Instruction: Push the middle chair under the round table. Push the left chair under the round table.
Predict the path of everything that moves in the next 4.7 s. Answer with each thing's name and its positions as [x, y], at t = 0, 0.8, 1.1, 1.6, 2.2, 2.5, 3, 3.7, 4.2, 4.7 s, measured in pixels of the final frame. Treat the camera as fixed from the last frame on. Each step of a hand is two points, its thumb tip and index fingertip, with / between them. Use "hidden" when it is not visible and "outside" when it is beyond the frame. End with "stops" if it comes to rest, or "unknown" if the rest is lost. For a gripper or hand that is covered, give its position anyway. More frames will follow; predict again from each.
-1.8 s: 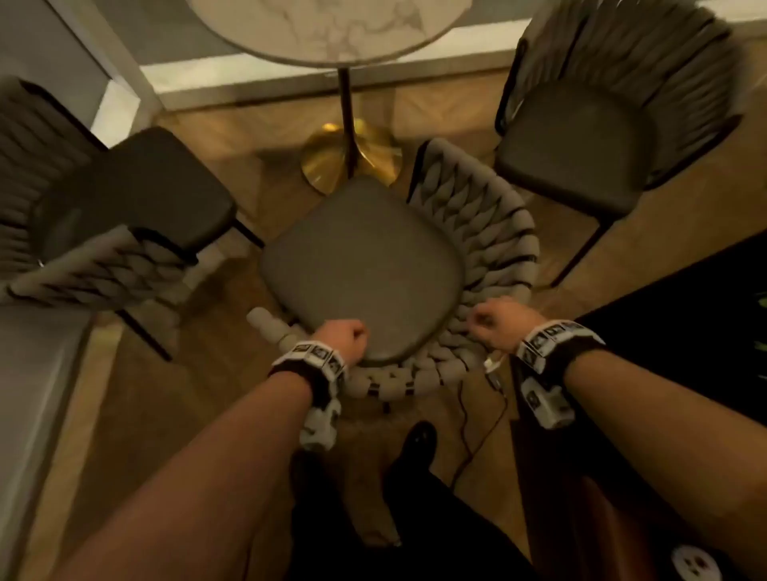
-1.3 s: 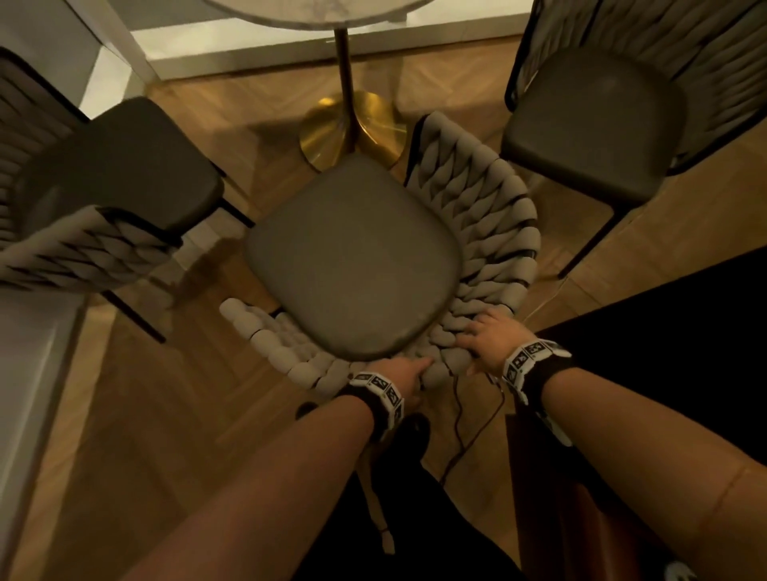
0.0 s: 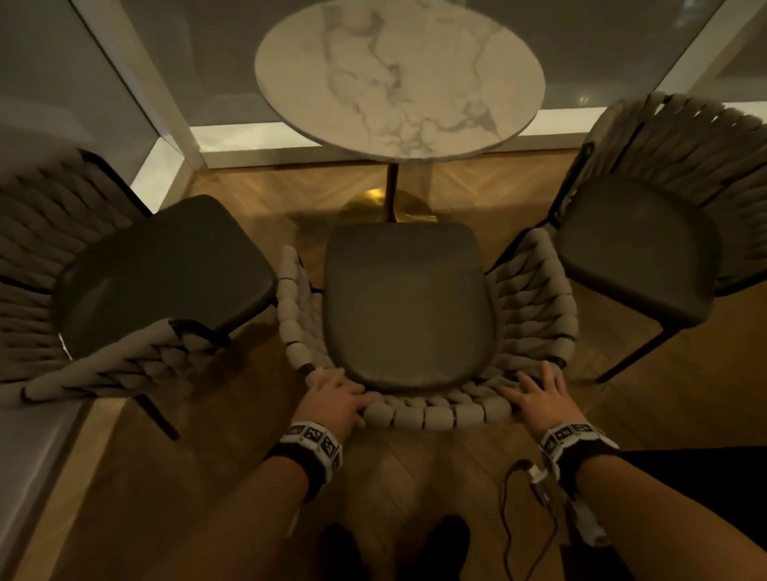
gray woven-back chair: [413, 323] [414, 276] [413, 275] [406, 253] stops
gray woven-back chair: [134, 285] [134, 285] [134, 285] [134, 285] [108, 289] [118, 289] [132, 245] [189, 180] [210, 143] [221, 146]
left hand: [362, 415]/[377, 395] [367, 338]/[380, 321] [371, 338]/[379, 321] [250, 332]/[265, 319] [58, 380]/[53, 363] [52, 387]/[65, 364] [95, 311]/[108, 294] [94, 216]/[116, 200] [124, 167]/[143, 158] [131, 164]/[148, 156]
right hand: [517, 403]/[496, 376] [500, 335]/[486, 313] [505, 333]/[489, 318] [451, 331]/[431, 326] [133, 315]/[135, 317] [123, 359]/[123, 338] [164, 280]/[167, 268] [162, 212]/[168, 205] [178, 161]/[185, 155] [183, 165]/[192, 160]

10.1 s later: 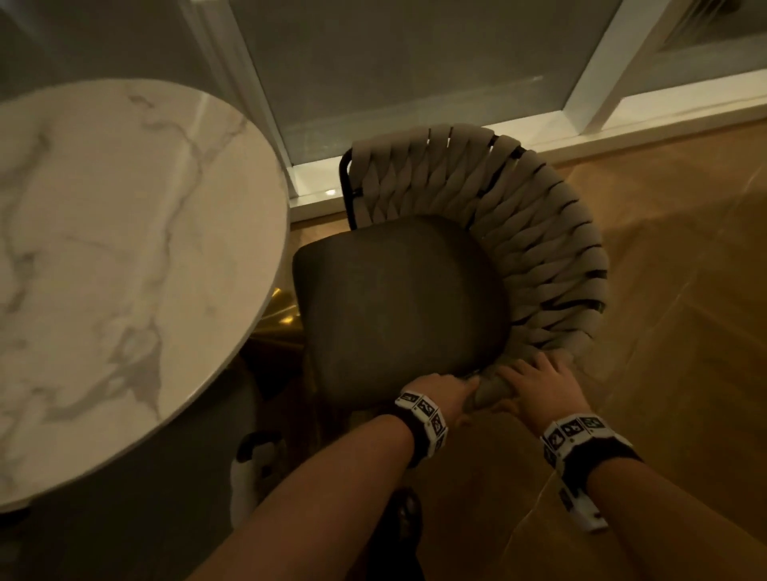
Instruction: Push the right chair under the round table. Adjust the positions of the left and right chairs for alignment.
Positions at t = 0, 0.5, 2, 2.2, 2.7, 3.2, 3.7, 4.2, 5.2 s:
gray woven-back chair: [138, 509] [138, 509] [138, 509] [138, 509] [138, 509] [138, 509] [138, 509] [138, 509] [159, 560]
gray woven-back chair: [441, 281] [410, 256] [384, 241] [384, 241] [384, 236] [369, 232] [369, 247] [367, 263] [367, 263]
left hand: [472, 421]/[477, 385] [395, 384]/[391, 370] [352, 365]/[353, 336] [347, 370]/[345, 337] [357, 356]/[357, 335] [338, 352]/[343, 332] [307, 379]/[309, 350] outside outside
right hand: [488, 400]/[492, 363] [451, 368]/[449, 333] [411, 342]/[407, 314] [406, 347]/[406, 316] [443, 302]/[487, 286] [427, 296]/[471, 274] [434, 324]/[478, 303] [357, 515]/[374, 502] outside

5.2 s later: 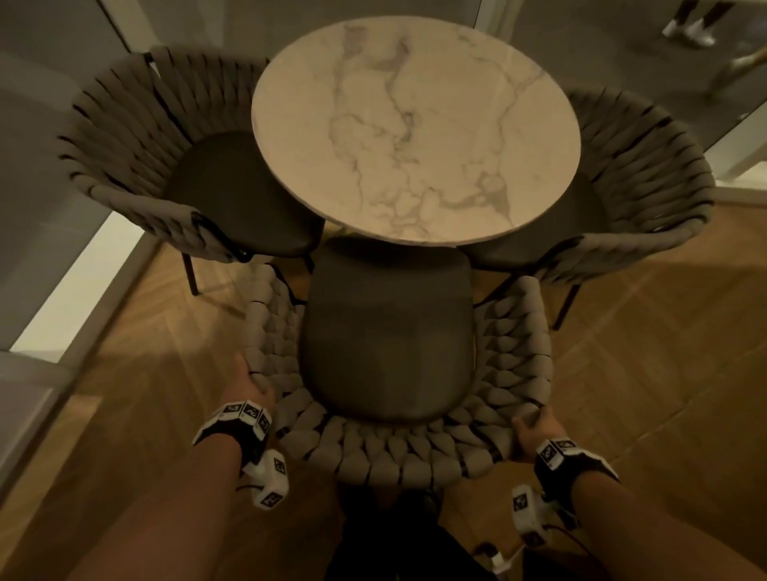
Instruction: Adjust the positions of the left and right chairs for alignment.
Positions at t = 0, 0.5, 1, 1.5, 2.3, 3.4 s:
gray woven-back chair: [393, 359] [396, 349] [395, 345] [406, 337] stops
left hand: [274, 387]/[236, 349] [281, 371]/[243, 335] [306, 394]/[290, 362] unknown

